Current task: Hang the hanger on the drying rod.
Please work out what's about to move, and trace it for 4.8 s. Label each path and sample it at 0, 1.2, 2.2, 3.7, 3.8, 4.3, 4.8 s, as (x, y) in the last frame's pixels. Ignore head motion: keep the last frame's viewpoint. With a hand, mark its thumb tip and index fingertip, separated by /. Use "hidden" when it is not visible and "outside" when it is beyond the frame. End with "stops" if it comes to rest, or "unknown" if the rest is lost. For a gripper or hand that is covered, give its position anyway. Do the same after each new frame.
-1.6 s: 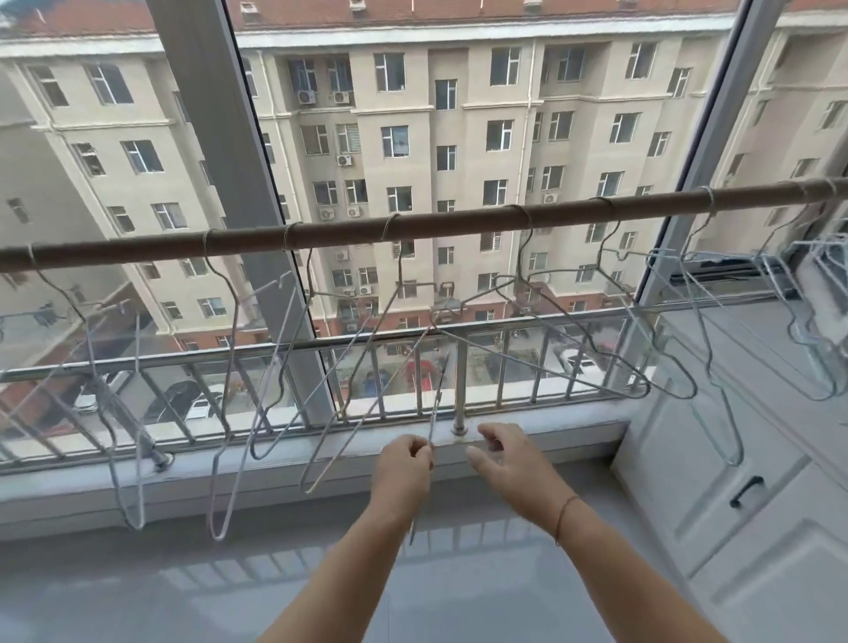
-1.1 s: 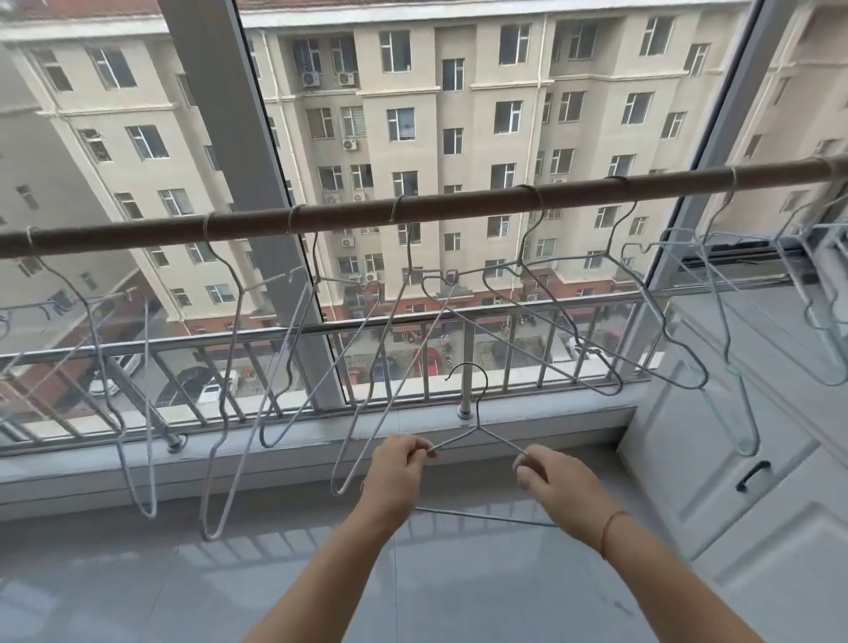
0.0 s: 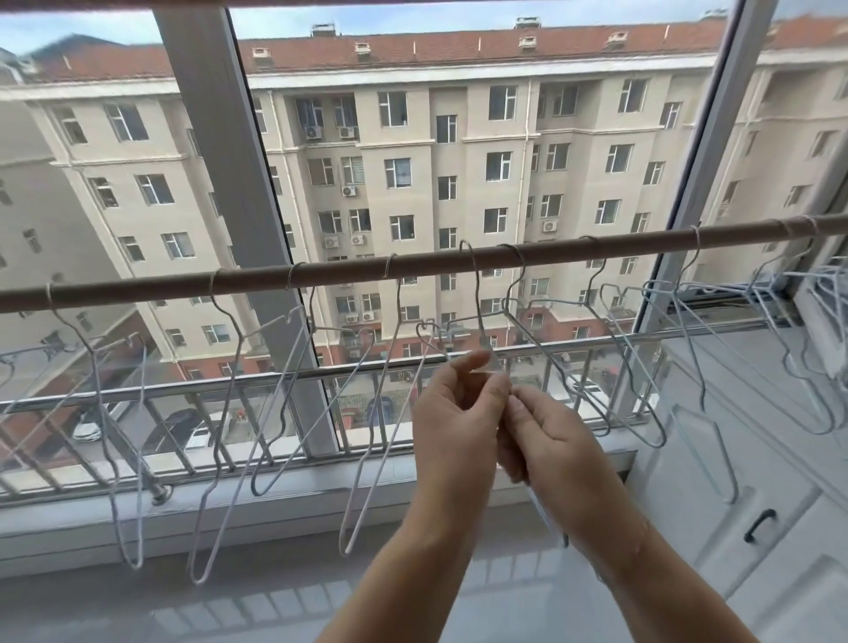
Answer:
gray wire hanger: (510, 404) (438, 372) stops
pale pink wire hanger: (387, 404) (389, 393) (368, 552) (419, 429) (416, 411) (423, 412) (393, 394)
left hand: (505, 374)/(500, 354) (388, 375)/(397, 373) (343, 547)/(360, 549) (410, 361)/(422, 360) (410, 348)/(419, 347) (339, 359)/(342, 340) (319, 369)/(328, 373)
right hand: (501, 389)/(483, 417) (426, 402)/(432, 361) (429, 521)/(433, 476) (409, 383)/(388, 389) (408, 368)/(385, 375) (405, 386)/(405, 375) (305, 439)/(309, 392)

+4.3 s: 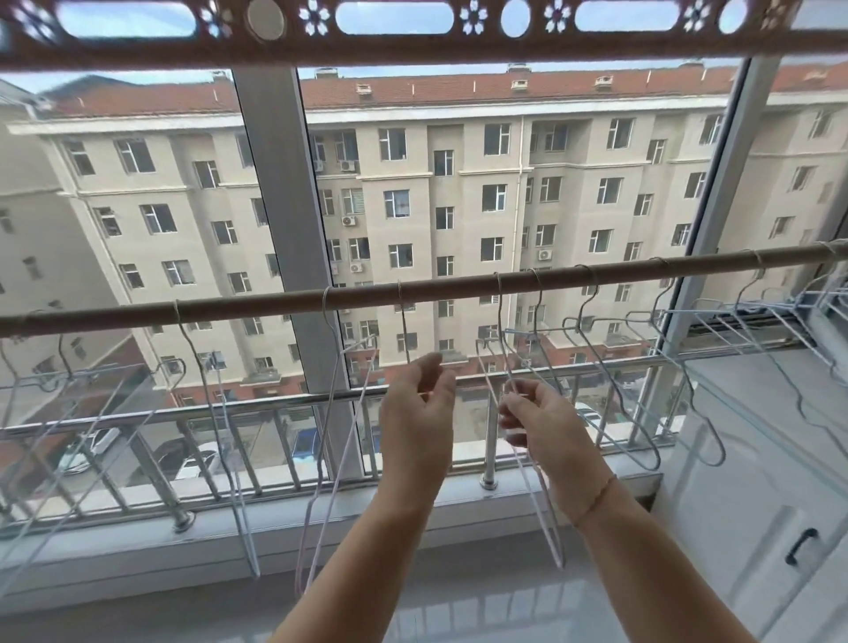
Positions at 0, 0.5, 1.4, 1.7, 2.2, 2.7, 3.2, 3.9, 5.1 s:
pale pink wire hanger: (519, 418) (511, 397) (511, 397) (511, 397) (511, 397) (511, 397) (511, 397) (511, 397) hidden
silver wire hanger: (407, 365) (423, 404) (421, 443) (420, 458) (410, 507) (466, 485) (439, 374) (410, 413) hidden
pale blue wire hanger: hidden hidden hidden hidden hidden hidden hidden (47, 439) outside
left hand: (451, 366)/(451, 349) (414, 378)/(424, 383) (404, 420)/(419, 424) (394, 459)/(416, 464) (361, 489)/(376, 502) (412, 449)/(412, 439) (467, 362)/(460, 351) (408, 381)/(406, 373) outside
right hand: (505, 393)/(499, 384) (428, 440)/(425, 397) (440, 429)/(443, 415) (450, 453)/(458, 409) (491, 478)/(486, 484) (544, 498)/(537, 518) (467, 385)/(457, 382) (416, 401)/(421, 371) outside/(18, 509)

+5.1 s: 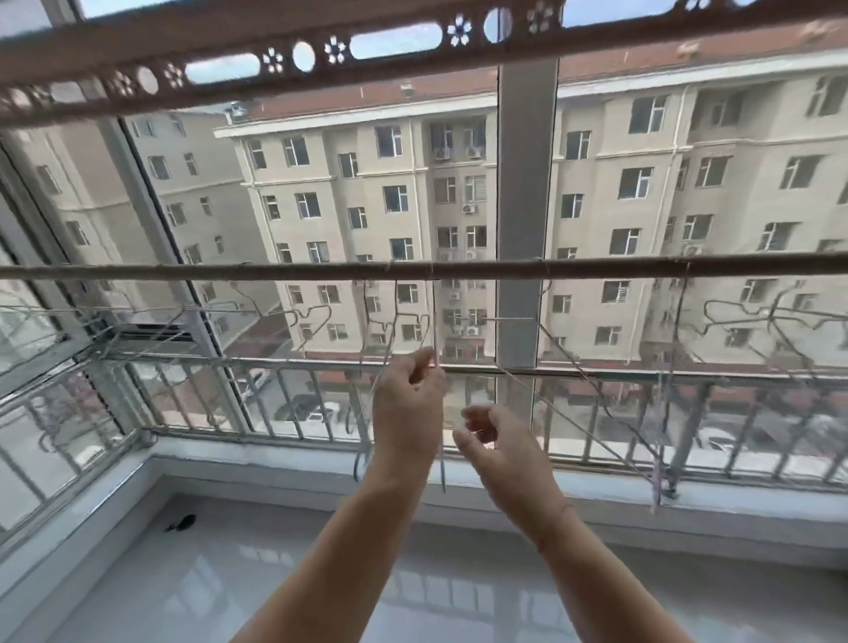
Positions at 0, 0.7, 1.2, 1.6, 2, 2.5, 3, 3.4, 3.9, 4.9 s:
pale blue wire hanger: (439, 378) (426, 369) (409, 381) (393, 491) (429, 538) (467, 513) (452, 424) (445, 387) (389, 355) (389, 355)
gray-green wire hanger: (387, 365) (387, 365) (387, 365) (387, 365) (387, 365) (387, 365) (387, 365) (387, 365) (387, 365) (412, 374)
left hand: (441, 362)/(439, 343) (432, 352)/(438, 347) (429, 367)/(437, 363) (416, 469)/(426, 465) (401, 509)/(413, 515) (487, 467)/(493, 472) (484, 365)/(491, 363) (465, 338)/(472, 341) (364, 321)/(367, 313) (421, 343)/(424, 334)
right hand: (454, 424)/(459, 409) (419, 388)/(423, 392) (417, 393)/(410, 393) (470, 463)/(469, 454) (489, 542)/(474, 547) (481, 494)/(466, 497) (477, 381)/(461, 386) (464, 352)/(448, 355) (396, 351)/(411, 329) (395, 376)/(385, 390)

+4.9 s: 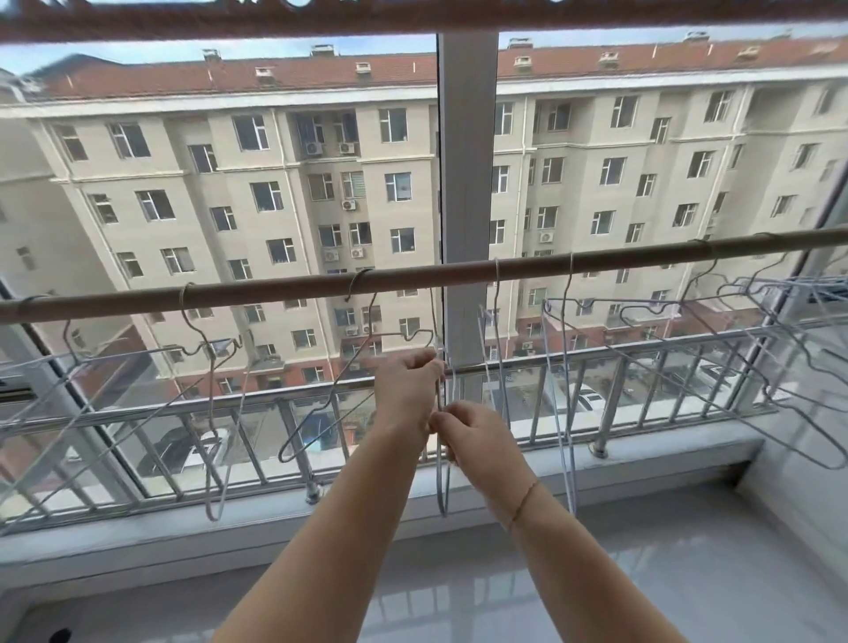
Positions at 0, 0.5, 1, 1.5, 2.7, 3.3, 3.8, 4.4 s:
gray-green wire hanger: (441, 404) (424, 472) (440, 617) (509, 545) (480, 422) (464, 411) stops
dark wire hanger: (351, 378) (351, 378) (351, 378) (351, 378) (351, 378) (365, 400) (346, 397) (341, 528)
left hand: (440, 364)/(444, 353) (401, 496)/(414, 478) (406, 546)/(407, 557) (492, 518)/(507, 546) (462, 371)/(463, 364) (367, 379)/(373, 380) (366, 358)/(371, 353) (313, 518)/(332, 513)
right hand: (431, 413)/(427, 434) (460, 474)/(447, 464) (494, 587)/(479, 597) (513, 581)/(489, 583) (467, 403)/(452, 407) (355, 448)/(366, 429) (350, 400)/(357, 435) (396, 486)/(397, 461)

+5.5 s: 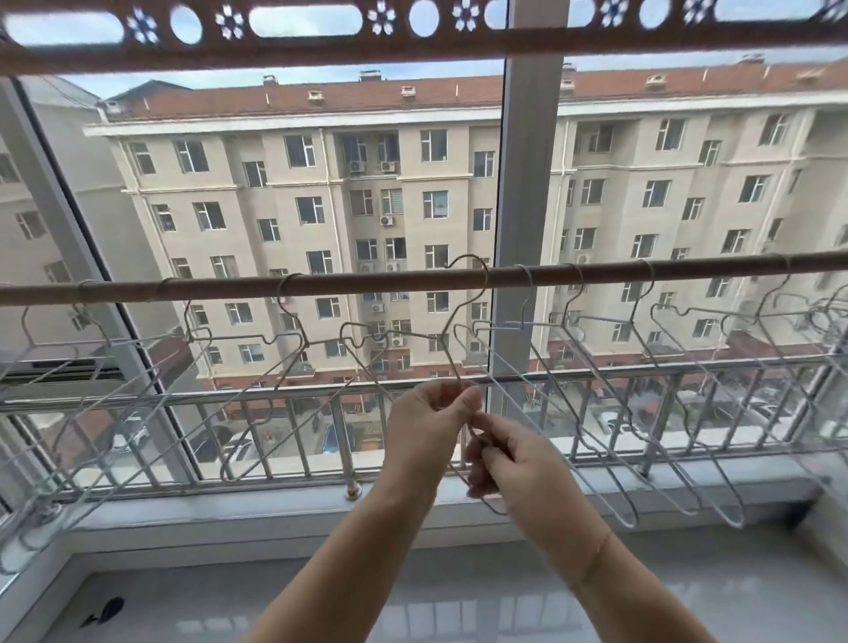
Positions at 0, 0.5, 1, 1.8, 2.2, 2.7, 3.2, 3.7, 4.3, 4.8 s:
dark wire hanger: (457, 391) (465, 394) (445, 397) (357, 387) (313, 383) stops
pinkish white wire hanger: (292, 384) (292, 384) (292, 384) (292, 384) (292, 384) (192, 422) (214, 444) (236, 490) (223, 608) (217, 505)
left hand: (480, 387)/(483, 391) (465, 375)/(482, 381) (434, 407)/(444, 399) (173, 420)/(190, 402) (109, 373)/(126, 358) (145, 376)/(165, 365) (168, 380)/(183, 382) (185, 518)/(201, 502) (170, 560)/(179, 556) (191, 512)/(185, 523)
right hand: (481, 443)/(452, 419) (464, 432)/(434, 404) (460, 454)/(462, 407) (225, 461)/(207, 424) (119, 425)/(149, 407) (117, 422)/(127, 421) (154, 405)/(140, 416) (235, 490)/(243, 473) (241, 582)/(224, 595) (155, 536)/(156, 517)

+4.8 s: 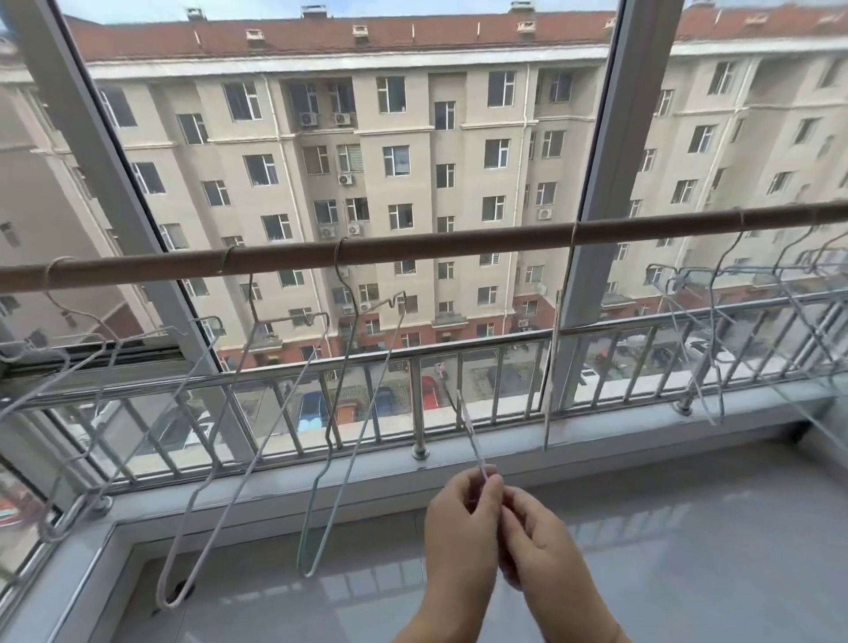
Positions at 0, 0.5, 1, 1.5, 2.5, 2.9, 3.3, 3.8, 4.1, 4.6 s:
pinkish white wire hanger: (481, 471) (502, 422) (480, 405) (445, 374) stops
light pink wire hanger: (242, 418) (242, 418) (242, 418) (242, 418) (246, 403) (222, 540) (184, 611) outside (214, 624) (214, 437)
left hand: (499, 479)/(515, 490) (489, 341)/(515, 356) (466, 351)/(484, 357) (223, 345)/(218, 311) (258, 368)/(268, 366) (217, 501)/(238, 493) (97, 620)/(111, 630) (149, 580)/(152, 585) (240, 569)/(248, 571) (230, 387)/(245, 382)
right hand: (493, 506)/(465, 488) (486, 372)/(458, 365) (471, 362)/(449, 361) (307, 419)/(303, 357) (236, 441)/(245, 403) (247, 499)/(256, 468) (249, 575)/(266, 525) outside (232, 597)/(208, 609) (211, 408)/(184, 409)

